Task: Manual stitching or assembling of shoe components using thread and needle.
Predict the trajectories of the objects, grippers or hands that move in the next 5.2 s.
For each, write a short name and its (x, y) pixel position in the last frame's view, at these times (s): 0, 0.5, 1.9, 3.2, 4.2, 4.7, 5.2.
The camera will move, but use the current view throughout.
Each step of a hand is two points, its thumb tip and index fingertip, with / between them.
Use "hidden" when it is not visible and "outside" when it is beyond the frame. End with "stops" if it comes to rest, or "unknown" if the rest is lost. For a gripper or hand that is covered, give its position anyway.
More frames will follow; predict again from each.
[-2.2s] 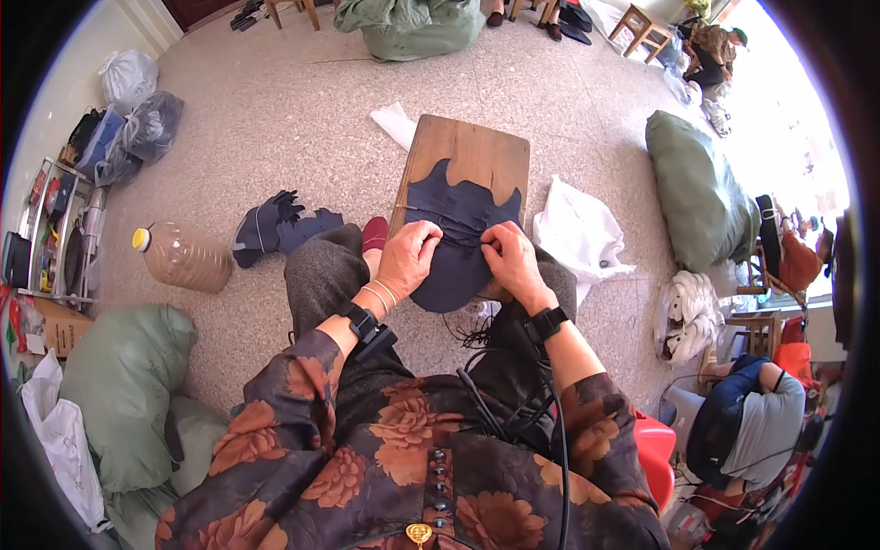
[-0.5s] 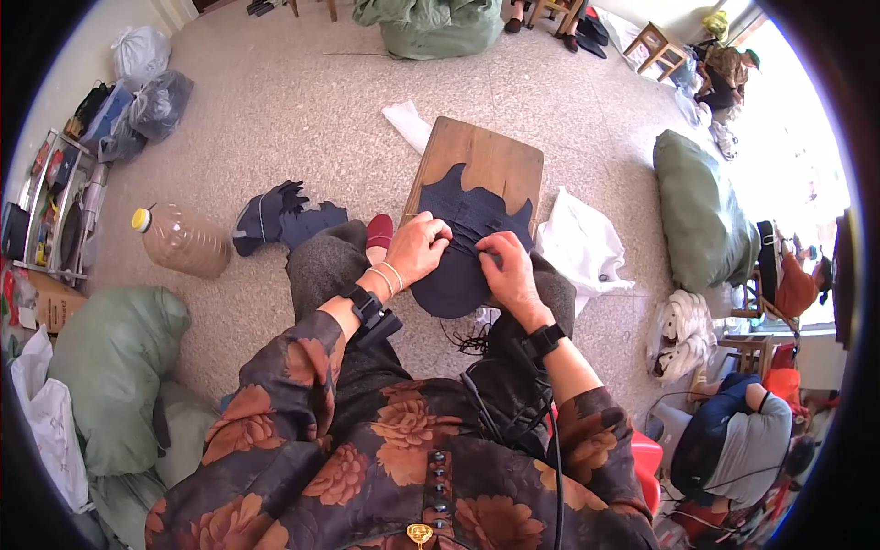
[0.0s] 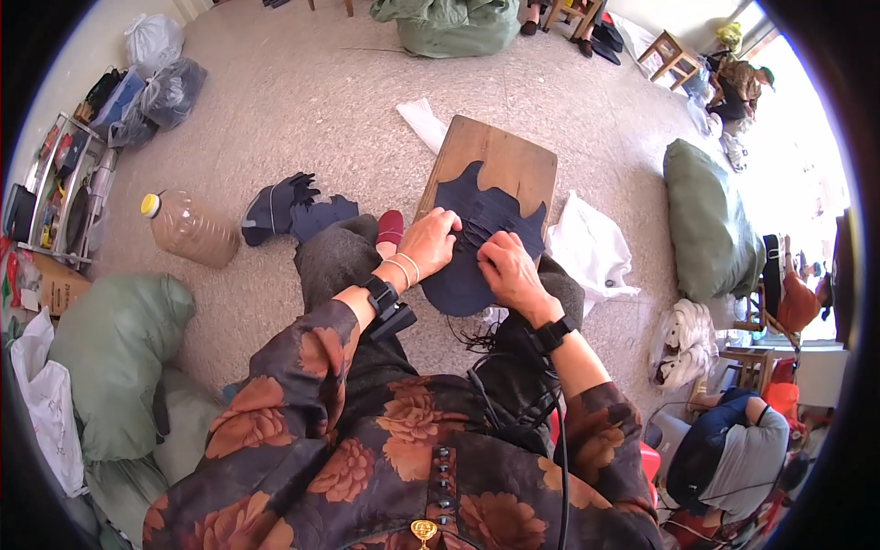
left hand: (450, 237)/(454, 226) (470, 240)/(470, 235) (459, 230)/(455, 227) (463, 227)/(452, 227) (468, 230)/(455, 228) (465, 216)/(461, 211) (447, 209)/(447, 211)
right hand: (483, 263)/(483, 257) (513, 256)/(508, 249) (501, 266)/(501, 259) (495, 238)/(497, 238) (512, 253)/(518, 249) (512, 253)/(517, 248) (503, 257)/(515, 250)

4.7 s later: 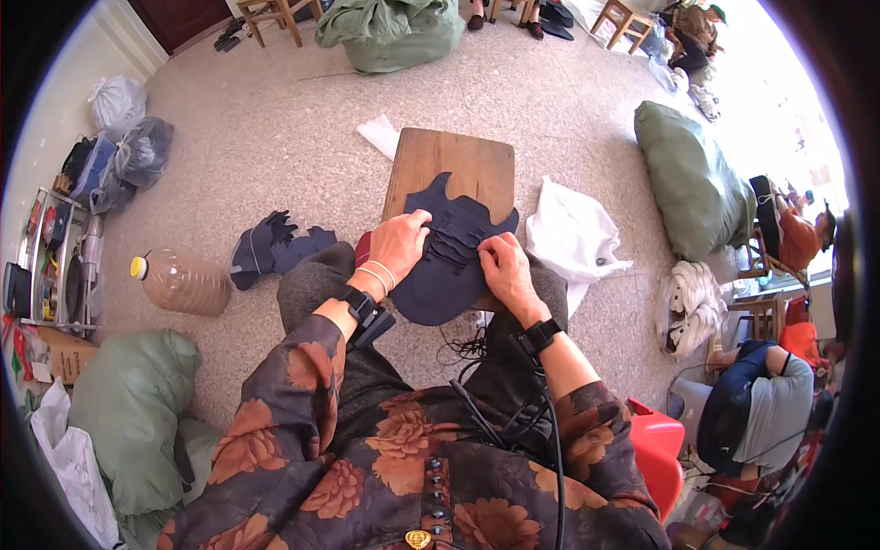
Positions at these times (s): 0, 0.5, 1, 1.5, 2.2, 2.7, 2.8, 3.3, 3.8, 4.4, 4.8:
long metal needle: (401, 224) (399, 223) (397, 222) (411, 193) (429, 195) (433, 216) (434, 219) (436, 222) (437, 221) (439, 221) (445, 226)
left hand: (427, 228)/(423, 223) (409, 224)/(410, 226) (414, 238)/(414, 240) (427, 197)/(426, 209) (419, 201)/(414, 202) (425, 214)/(423, 212) (425, 219)/(424, 217) (428, 223)/(426, 221) (427, 219)/(426, 219) (433, 219)/(431, 214) (439, 225)/(435, 223)
right hand: (482, 255)/(486, 249) (474, 261)/(485, 251) (477, 260)/(483, 250) (478, 262)/(482, 252) (478, 262)/(482, 252) (477, 258)/(480, 252) (476, 252)/(478, 241) (457, 252)/(458, 223) (457, 250)/(458, 223) (458, 244)/(462, 213) (457, 253)/(456, 224)

